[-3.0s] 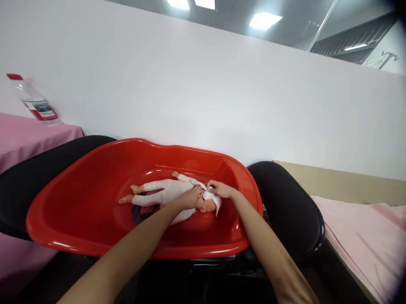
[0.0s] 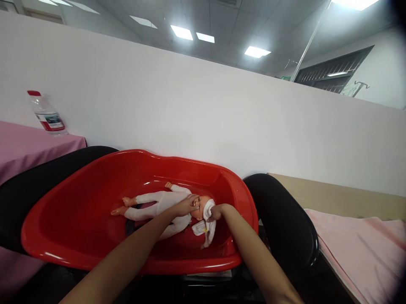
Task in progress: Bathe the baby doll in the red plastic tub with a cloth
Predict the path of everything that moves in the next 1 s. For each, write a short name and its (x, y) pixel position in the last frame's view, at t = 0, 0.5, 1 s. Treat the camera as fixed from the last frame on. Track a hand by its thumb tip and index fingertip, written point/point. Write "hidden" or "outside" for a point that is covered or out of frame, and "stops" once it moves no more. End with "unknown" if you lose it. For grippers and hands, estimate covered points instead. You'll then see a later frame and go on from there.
left hand: (198, 207)/(203, 200) (198, 213)/(205, 203) (196, 211)/(199, 190)

